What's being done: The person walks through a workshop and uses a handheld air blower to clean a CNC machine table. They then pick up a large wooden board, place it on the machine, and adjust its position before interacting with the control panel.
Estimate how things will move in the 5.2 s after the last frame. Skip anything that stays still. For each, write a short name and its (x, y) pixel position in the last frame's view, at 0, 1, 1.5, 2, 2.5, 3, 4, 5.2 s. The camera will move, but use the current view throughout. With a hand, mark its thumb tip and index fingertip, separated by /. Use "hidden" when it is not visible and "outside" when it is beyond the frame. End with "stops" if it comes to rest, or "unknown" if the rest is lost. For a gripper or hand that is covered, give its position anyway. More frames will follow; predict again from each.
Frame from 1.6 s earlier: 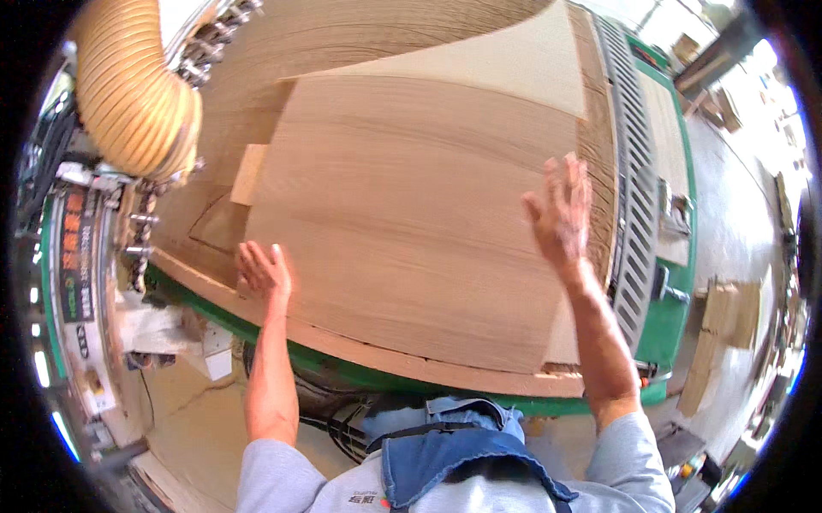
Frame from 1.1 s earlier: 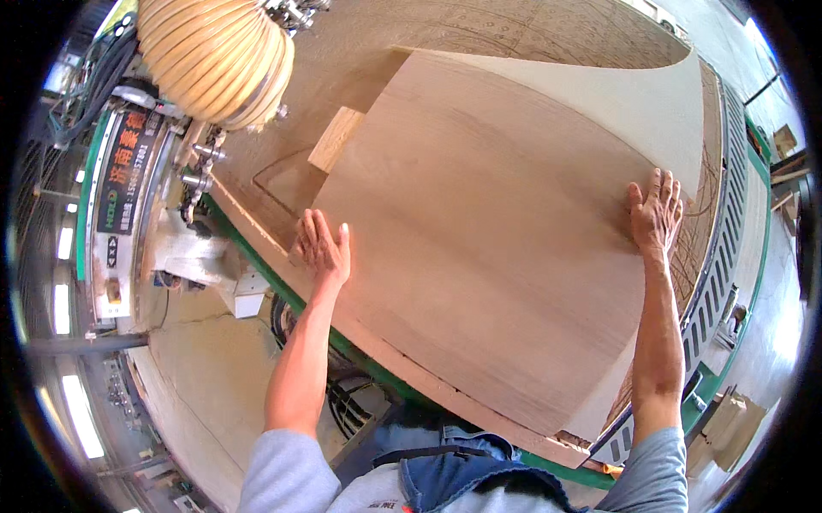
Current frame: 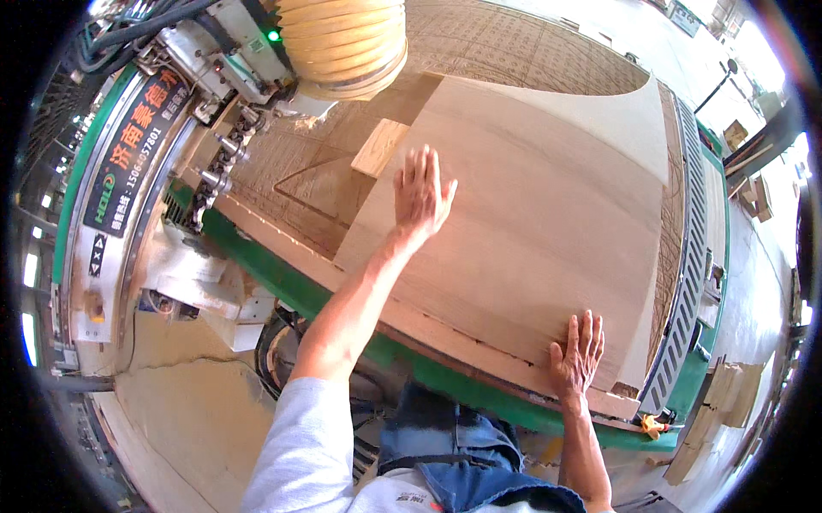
right hand: (558, 348)/(577, 319) (557, 348)/(576, 320) (546, 321)/(570, 291) (518, 335)/(540, 309) (557, 394)/(576, 382) (595, 330)/(621, 319) stops

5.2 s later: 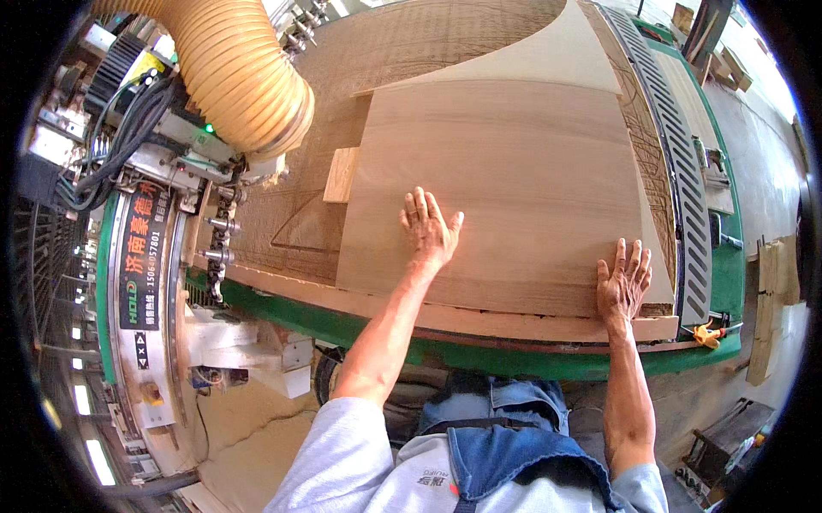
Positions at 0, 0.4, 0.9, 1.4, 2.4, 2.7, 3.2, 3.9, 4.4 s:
left hand: (456, 209)/(423, 186) (448, 188)/(418, 167) (551, 259)/(532, 224) (535, 254)/(519, 221) (577, 210)/(552, 183) (582, 227)/(555, 208) (604, 306)/(573, 300) (705, 363)/(693, 361) (711, 356)/(697, 361)
right hand: (606, 264)/(626, 241) (602, 269)/(625, 244) (597, 288)/(618, 258) (628, 399)/(633, 385) (676, 407)/(673, 403) (700, 393)/(697, 389) (727, 349)/(726, 342) (739, 347)/(735, 353) (753, 317)/(748, 319)

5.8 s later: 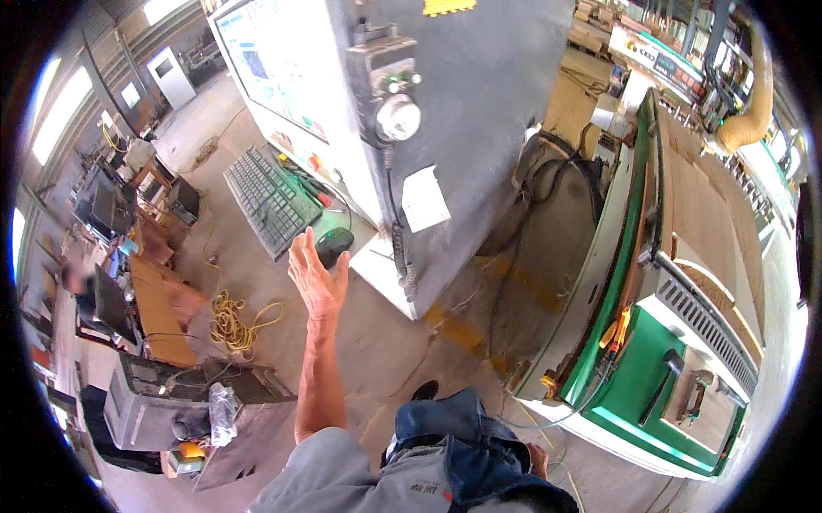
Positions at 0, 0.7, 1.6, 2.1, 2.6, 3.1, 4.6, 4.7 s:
black computer mouse: (334, 245) (343, 246) (345, 244) (341, 245) (328, 246) (366, 237) hidden hidden
left hand: (349, 254)/(314, 227) (351, 258)/(334, 235) (357, 258)/(337, 236) (354, 259)/(335, 236) (339, 255)/(315, 232) (499, 294)/(506, 281) (675, 183)/(679, 173) (682, 178)/(686, 167)
right hand: (522, 451)/(521, 452) (475, 398)/(475, 400) (483, 389)/(483, 391) (485, 391)/(485, 394) (494, 426)/(493, 431) (529, 382)/(525, 385) (683, 232)/(696, 235) (684, 231)/(697, 234)

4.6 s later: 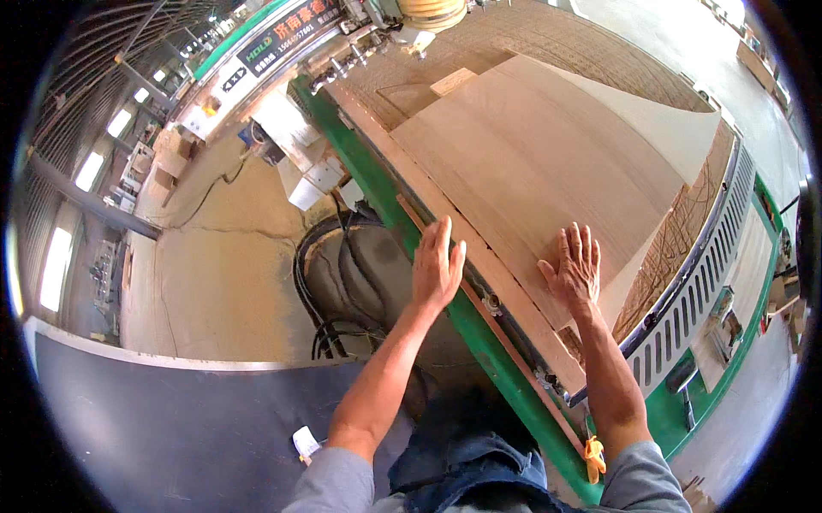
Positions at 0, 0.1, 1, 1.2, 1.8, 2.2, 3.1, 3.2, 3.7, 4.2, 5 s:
left hand: (460, 247)/(445, 219) (457, 217)/(439, 186) (438, 133)/(422, 116) (436, 132)/(422, 116) (438, 133)/(424, 116) (440, 134)/(424, 114) (439, 131)/(423, 114) (439, 131)/(423, 115) (470, 165)/(459, 139) (560, 285)/(566, 250) (547, 251)/(552, 222)
right hand: (546, 263)/(565, 231) (546, 262)/(565, 230) (591, 271)/(615, 257) (590, 272)/(615, 259) (583, 135)/(607, 130) (514, 80)/(532, 70) (535, 239)/(550, 216) (555, 264)/(574, 244) (540, 250)/(568, 239) (499, 414)/(504, 406) outside/(541, 510)

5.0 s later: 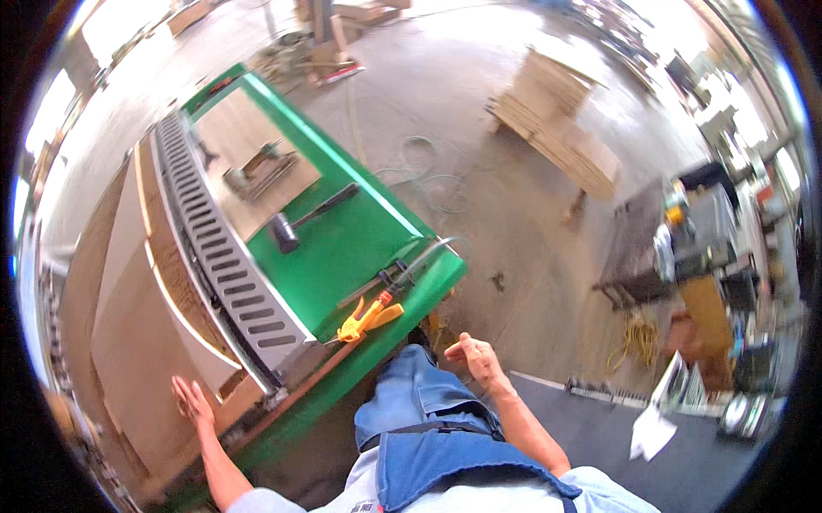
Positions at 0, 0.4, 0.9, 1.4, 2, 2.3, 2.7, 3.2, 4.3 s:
left hand: (194, 384)/(176, 376) (201, 380)/(195, 383) (467, 362)/(458, 368) (578, 362)/(571, 377) (672, 420)/(673, 435) (674, 421)/(669, 436) (676, 423)/(669, 440) stops
right hand: (464, 338)/(451, 353) (534, 280)/(534, 300) (491, 210)/(500, 204) (474, 219)/(473, 216) (492, 238)/(493, 237) (501, 234)/(501, 234) (508, 234)/(509, 234) (513, 240)/(516, 240) (499, 259)/(502, 258)

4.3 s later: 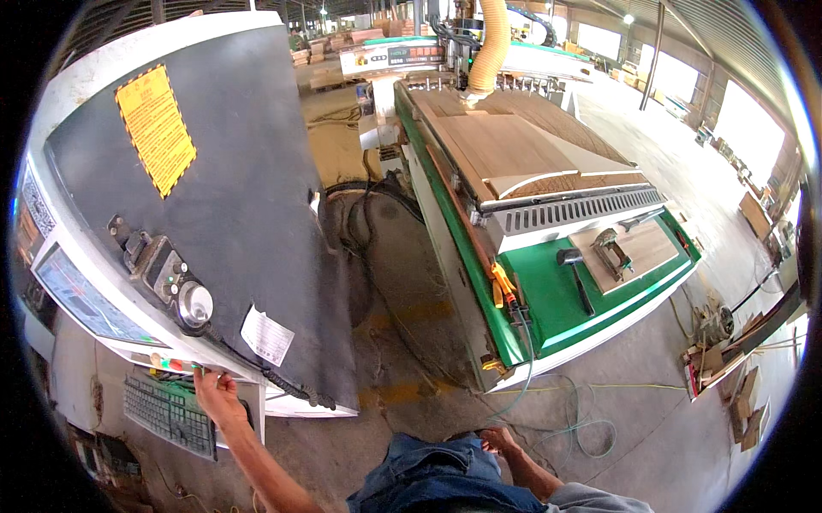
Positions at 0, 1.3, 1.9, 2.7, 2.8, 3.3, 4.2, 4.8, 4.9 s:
yellow air blow gun: (502, 285) (502, 285) (492, 285) (626, 314) (636, 319) (630, 271) (615, 232) (684, 247) (698, 248)
left hand: (214, 374)/(198, 362) (457, 403)/(445, 389) (494, 330)/(485, 326) (622, 340)/(609, 327) (632, 341)/(621, 332) (637, 281)/(627, 280) (615, 238)/(612, 244) (681, 259)/(677, 263) (695, 261)/(690, 263)
right hand: (482, 433)/(480, 438) (571, 483)/(567, 486) outside (638, 455)/(636, 458) (652, 439)/(650, 441) (655, 407)/(653, 411) (679, 386)/(675, 389) (708, 344)/(706, 347) (718, 313)/(716, 317)

